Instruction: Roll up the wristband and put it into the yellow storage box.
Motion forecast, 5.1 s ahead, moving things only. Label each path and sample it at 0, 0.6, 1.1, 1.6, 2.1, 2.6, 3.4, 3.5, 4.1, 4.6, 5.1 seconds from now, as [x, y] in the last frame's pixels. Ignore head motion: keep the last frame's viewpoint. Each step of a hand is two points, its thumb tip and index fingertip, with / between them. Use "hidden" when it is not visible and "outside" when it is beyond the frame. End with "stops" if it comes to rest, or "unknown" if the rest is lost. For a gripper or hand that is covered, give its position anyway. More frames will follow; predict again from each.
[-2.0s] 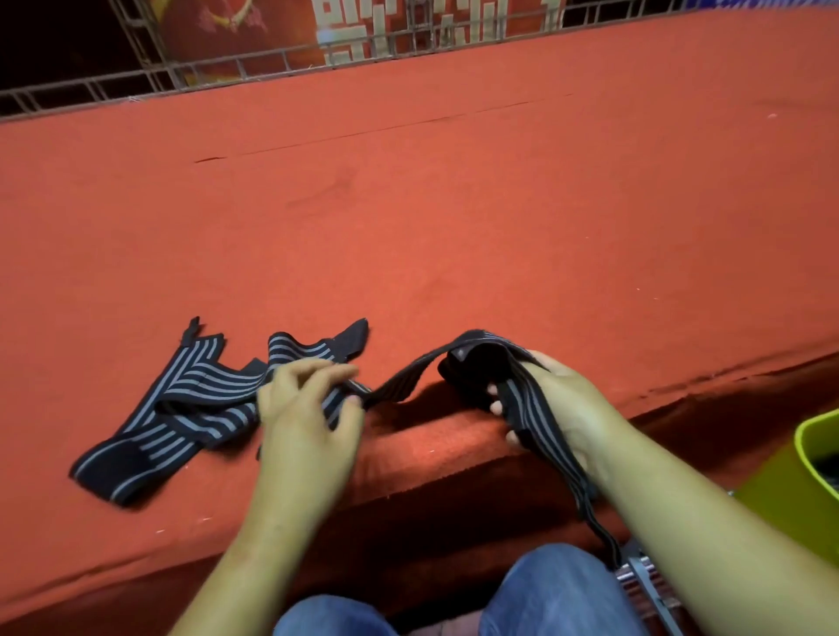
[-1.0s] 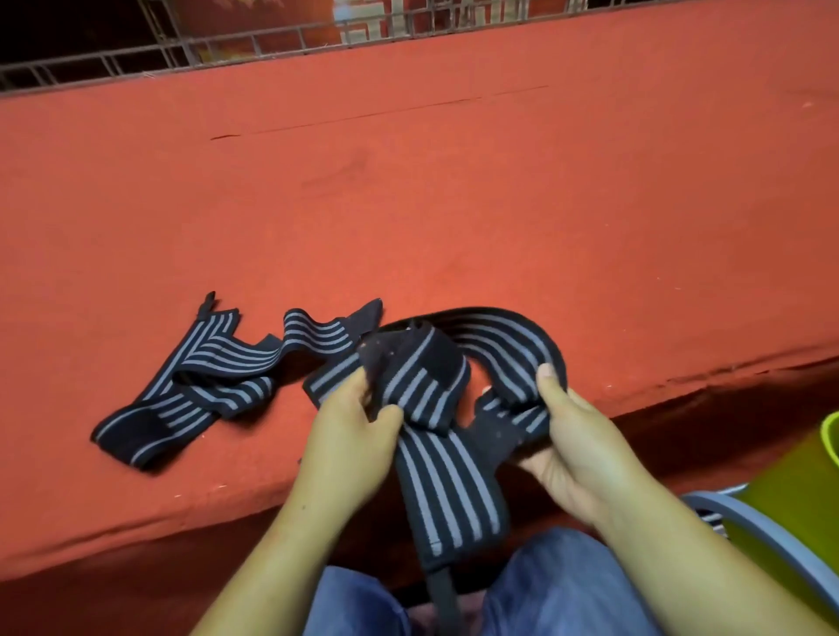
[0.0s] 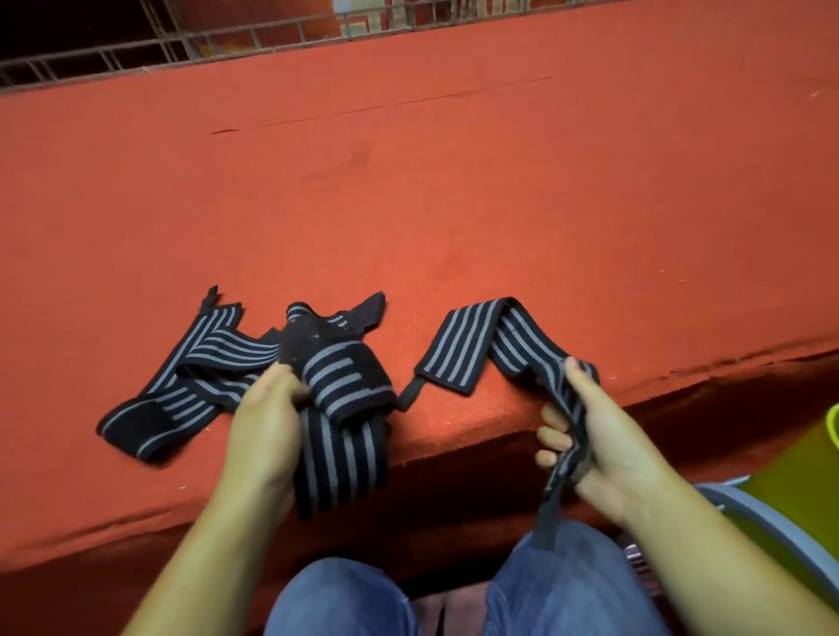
black wristband with grey stripes: [518, 338] [497, 391] [481, 393] [477, 400] [492, 406] [544, 422] [512, 398] [507, 404] [497, 405] [521, 397] [473, 445]
black wristband with grey stripes: [341, 407] [405, 439] [407, 447] [405, 454] [409, 471] [395, 417] [361, 505] [363, 505] [395, 522] [412, 522] [359, 567]
left hand: [310, 398]/[321, 396] [391, 381]/[420, 385] [397, 375]/[414, 404] [405, 381]/[401, 420] [398, 383]/[390, 432] [249, 344]/[283, 333] [320, 376]/[343, 373] [321, 379]/[342, 378] [389, 415]/[394, 400] [425, 422]/[434, 422] [388, 444]/[416, 432]
right hand: [558, 357]/[548, 385] [458, 402]/[450, 381] [430, 450]/[431, 399] [431, 451]/[426, 416] [450, 455]/[445, 428] [516, 466]/[501, 429] [501, 405]/[490, 429] [495, 405]/[480, 424] [485, 411]/[472, 416] [491, 418]/[471, 414] [450, 512]/[428, 464]

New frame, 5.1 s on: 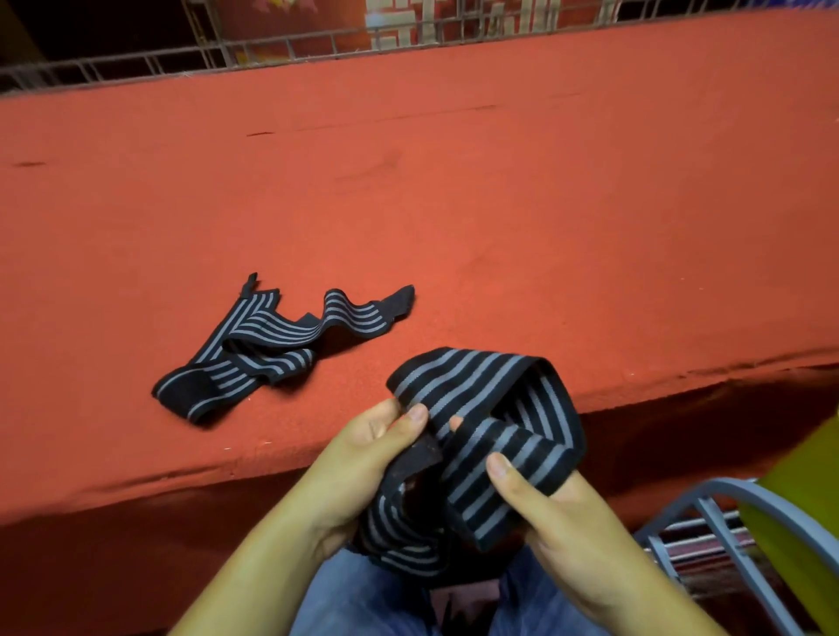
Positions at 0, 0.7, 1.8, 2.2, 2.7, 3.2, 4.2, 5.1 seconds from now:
black wristband with grey stripes: [505, 413] [386, 548] outside outside outside outside outside outside
black wristband with grey stripes: [396, 518] outside outside outside outside outside outside outside
left hand: [426, 409]/[449, 404] [404, 560]/[424, 524] [337, 476]/[371, 492] [354, 499]/[413, 494] [352, 502]/[414, 492] [367, 505]/[437, 494] [391, 564]/[403, 555] [416, 605]/[441, 573]
right hand: [487, 463]/[463, 429] [487, 556]/[533, 422] [514, 550]/[482, 557] [472, 620]/[447, 585] [443, 585]/[426, 575] [445, 561]/[445, 518] [414, 587]/[397, 599] [465, 573]/[437, 571]

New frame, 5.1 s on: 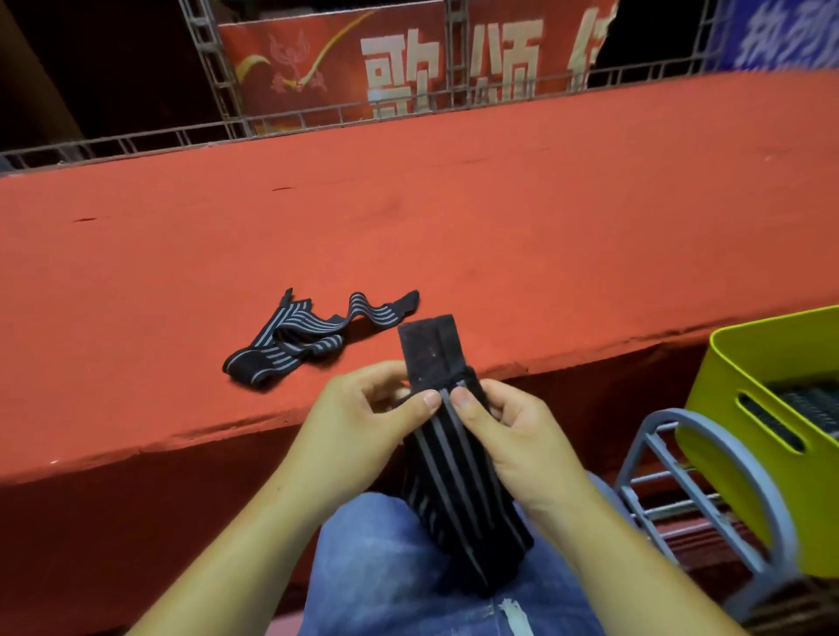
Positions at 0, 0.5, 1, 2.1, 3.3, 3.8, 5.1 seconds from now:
black wristband with grey stripes: [461, 472] [475, 442] [481, 336] [500, 352] [460, 444] [462, 449] [463, 450]
black wristband with grey stripes: [422, 496] [427, 488] [430, 363] [470, 339] [430, 322] [429, 348] [440, 347]
left hand: [430, 397]/[443, 378] [442, 379]/[424, 350] [499, 443]/[505, 419] [439, 455]/[454, 456] [444, 345]/[456, 319] [445, 350]/[458, 313] [442, 361]/[445, 339]
right hand: [457, 387]/[441, 397] [484, 347]/[460, 357] [496, 201]/[468, 217] [556, 151]/[525, 162] [464, 366]/[441, 373] [466, 372]/[437, 381] [465, 373]/[444, 402]

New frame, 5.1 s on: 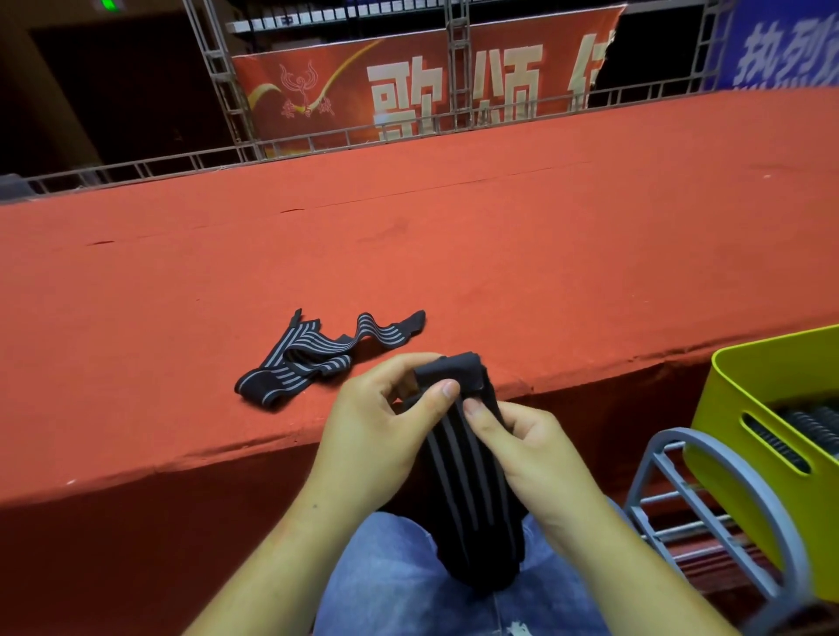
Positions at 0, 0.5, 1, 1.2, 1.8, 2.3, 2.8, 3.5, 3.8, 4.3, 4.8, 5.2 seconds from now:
black wristband with grey stripes: [469, 472] [467, 466] [470, 461] [472, 460] [475, 460] [470, 458] [459, 457] [476, 452] stops
black wristband with grey stripes: [446, 371] [454, 377] [464, 376] [464, 374] [465, 372] [453, 361] [448, 356] [470, 388] [469, 380] [466, 388] [470, 382] [469, 379]
left hand: [448, 385]/[451, 364] [443, 395]/[459, 359] [459, 408]/[462, 352] [455, 396]/[450, 359] [459, 400]/[461, 375] [443, 389]/[444, 354] [437, 380]/[442, 351] [457, 413]/[468, 372] [473, 396]/[454, 346] [463, 410]/[454, 374] [470, 404]/[460, 374] [468, 402]/[457, 369]
right hand: [470, 397]/[450, 424] [478, 389]/[442, 394] [474, 391]/[449, 381] [475, 394]/[452, 376] [478, 388]/[453, 396] [480, 385]/[450, 407] [472, 390]/[444, 388] [485, 377]/[448, 380] [479, 386]/[455, 378] [476, 381]/[457, 385] [487, 381]/[456, 392] [484, 375]/[445, 428]

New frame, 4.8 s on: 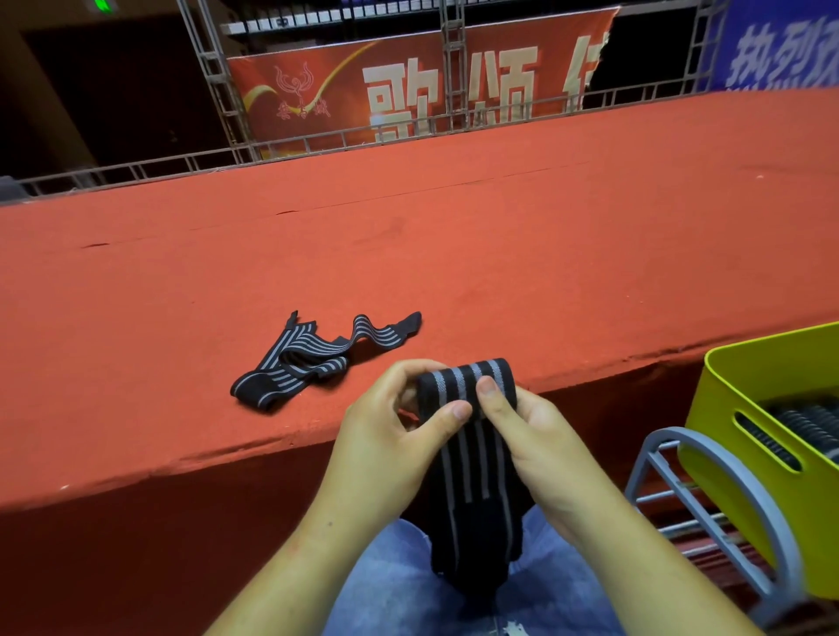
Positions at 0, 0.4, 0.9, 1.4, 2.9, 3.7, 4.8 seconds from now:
left hand: [465, 405]/[455, 376] [462, 404]/[452, 371] [457, 408]/[458, 372] [472, 429]/[462, 386] [462, 399]/[451, 374] [454, 419]/[457, 379] [458, 398]/[452, 371]
right hand: [482, 383]/[451, 394] [478, 377]/[440, 430] [490, 367]/[434, 395] [477, 380]/[446, 390] [473, 383]/[444, 383] [489, 369]/[439, 394] [468, 379]/[448, 380]

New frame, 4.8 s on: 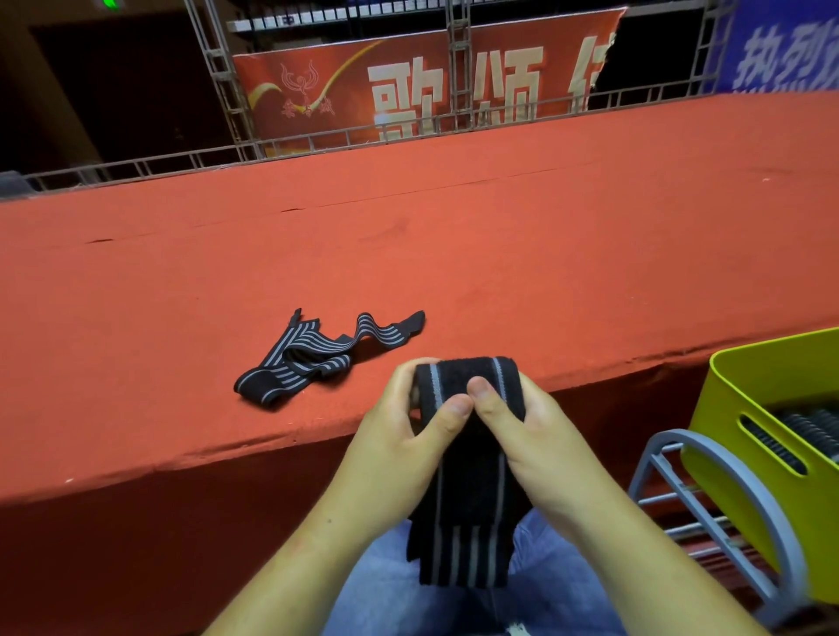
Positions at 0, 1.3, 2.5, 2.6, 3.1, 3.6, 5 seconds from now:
black wristband with grey stripes: [469, 452] [488, 453] [505, 393] [488, 420] [477, 438] [473, 430] [481, 419]
black wristband with grey stripes: [469, 387] [483, 390] [508, 367] [493, 380] [477, 392] [473, 387] [481, 412]
left hand: [462, 396]/[457, 370] [470, 420]/[449, 370] [457, 418]/[445, 385] [453, 403]/[442, 358] [456, 409]/[444, 373] [456, 408]/[440, 363] [461, 416]/[438, 347]
right hand: [473, 377]/[453, 378] [497, 372]/[463, 376] [506, 377]/[512, 328] [489, 393]/[495, 333] [477, 386]/[477, 341] [479, 390]/[460, 375] [480, 393]/[480, 336]

